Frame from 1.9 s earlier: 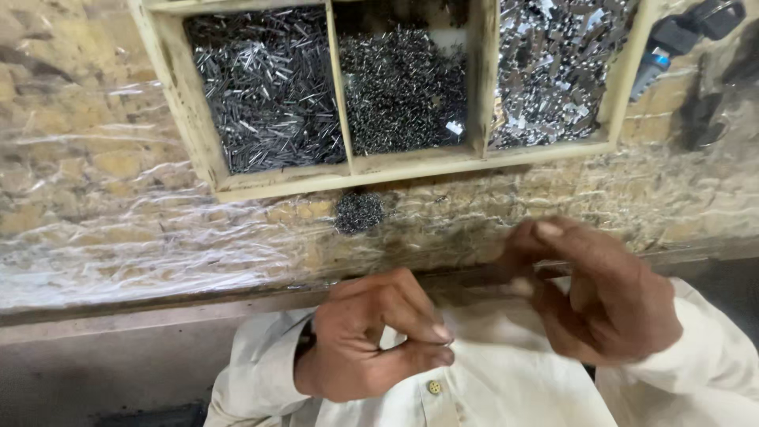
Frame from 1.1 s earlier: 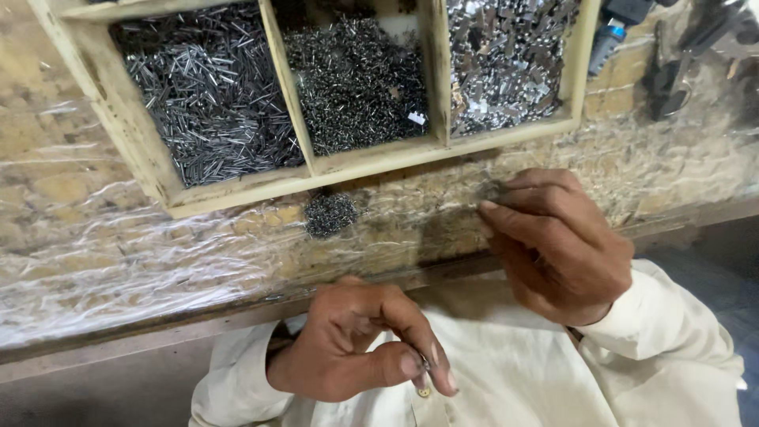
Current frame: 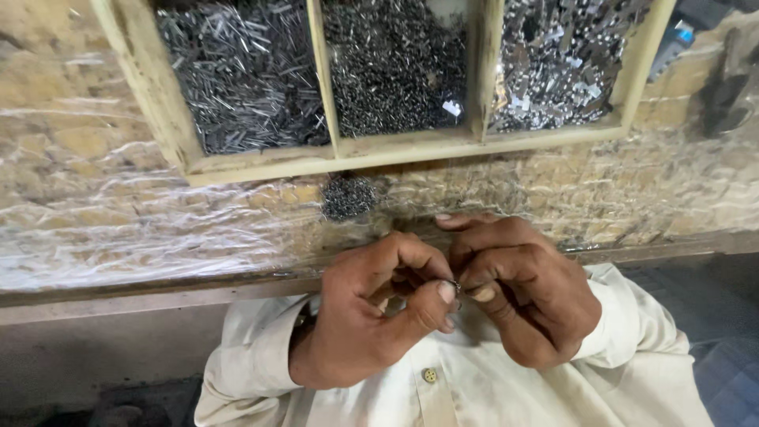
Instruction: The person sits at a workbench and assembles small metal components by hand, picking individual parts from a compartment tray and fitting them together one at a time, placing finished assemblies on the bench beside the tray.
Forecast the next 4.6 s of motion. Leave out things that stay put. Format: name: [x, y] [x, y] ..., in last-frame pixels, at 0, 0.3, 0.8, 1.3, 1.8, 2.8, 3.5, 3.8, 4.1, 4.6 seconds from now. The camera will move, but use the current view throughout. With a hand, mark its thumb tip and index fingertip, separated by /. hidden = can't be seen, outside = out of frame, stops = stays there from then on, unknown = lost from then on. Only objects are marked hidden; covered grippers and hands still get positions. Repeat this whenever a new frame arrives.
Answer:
small metal lock part: [454, 286] [461, 304] [419, 271] [434, 276] [428, 274] [444, 289] [441, 277] [439, 277] stops
thin metal pin: hidden hidden hidden hidden hidden hidden hidden hidden [323, 106] [460, 278]
left hand: [446, 295]/[441, 283] [441, 306]/[437, 297] [409, 268]/[402, 260] [425, 276]/[424, 266] [411, 274]/[415, 266] [433, 281]/[430, 271] [427, 282]/[432, 273] [433, 283]/[435, 273] [437, 284]/[439, 274] [422, 280]/[427, 272]
right hand: [487, 279]/[487, 278] [499, 292]/[498, 291] [375, 152]/[342, 125] [411, 131]/[379, 99] [474, 284]/[478, 278] [461, 282]/[466, 275] [381, 142]/[350, 117] [385, 139]/[363, 109] [375, 130]/[343, 100] [502, 288]/[499, 277]

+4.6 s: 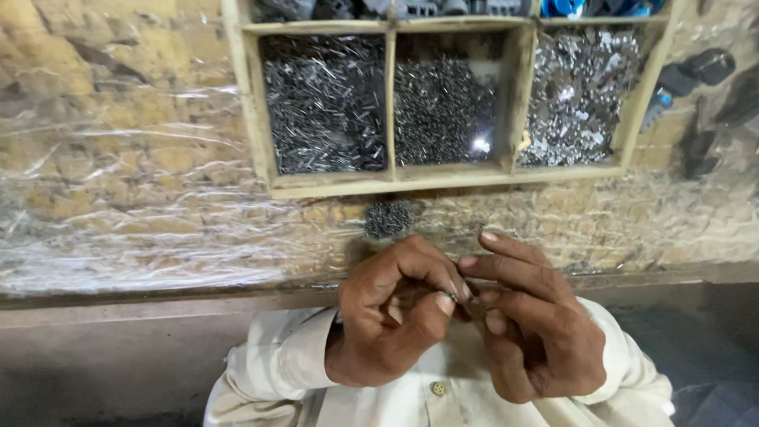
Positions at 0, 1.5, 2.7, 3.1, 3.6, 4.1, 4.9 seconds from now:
grey lock cylinder: hidden hidden [464, 301] [468, 303] [471, 305] [475, 333] hidden
small metal lock part: [453, 297] [457, 296] [449, 313] [466, 327] [445, 326] hidden hidden
left hand: [444, 299]/[447, 293] [445, 295]/[449, 291] [439, 307]/[441, 300] [454, 324]/[451, 316] [438, 325]/[435, 323] [449, 341]/[430, 332] [451, 325]/[451, 321]
right hand: [513, 312]/[510, 300] [494, 283]/[521, 257] [473, 301]/[461, 259] [489, 283]/[481, 263] [484, 301]/[468, 271] [503, 343]/[472, 301] [555, 67]/[557, 34]

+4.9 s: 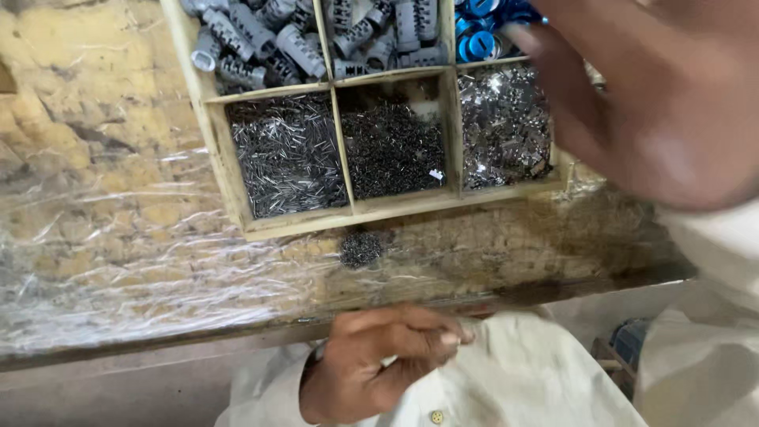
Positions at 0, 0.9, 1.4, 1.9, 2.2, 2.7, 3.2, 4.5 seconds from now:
grey lock cylinder: hidden hidden [424, 315] [426, 319] [427, 321] [429, 326] [430, 320] [441, 309]
blue metal cap: hidden hidden [467, 314] [455, 322] [421, 344] [441, 329] [459, 323] [535, 228]
left hand: [439, 347]/[438, 342] [450, 323]/[449, 320] [424, 320]/[418, 311] [429, 313]/[429, 301] [414, 329]/[398, 301] [421, 330]/[385, 278] [428, 322]/[407, 285] [428, 301]/[419, 281]
right hand: [488, 101]/[482, 74] [522, 18]/[525, 9] [485, 327]/[472, 304] [473, 324]/[473, 296] [429, 337]/[434, 315] [453, 340]/[451, 306] [476, 335]/[471, 296] [467, 306]/[457, 297]

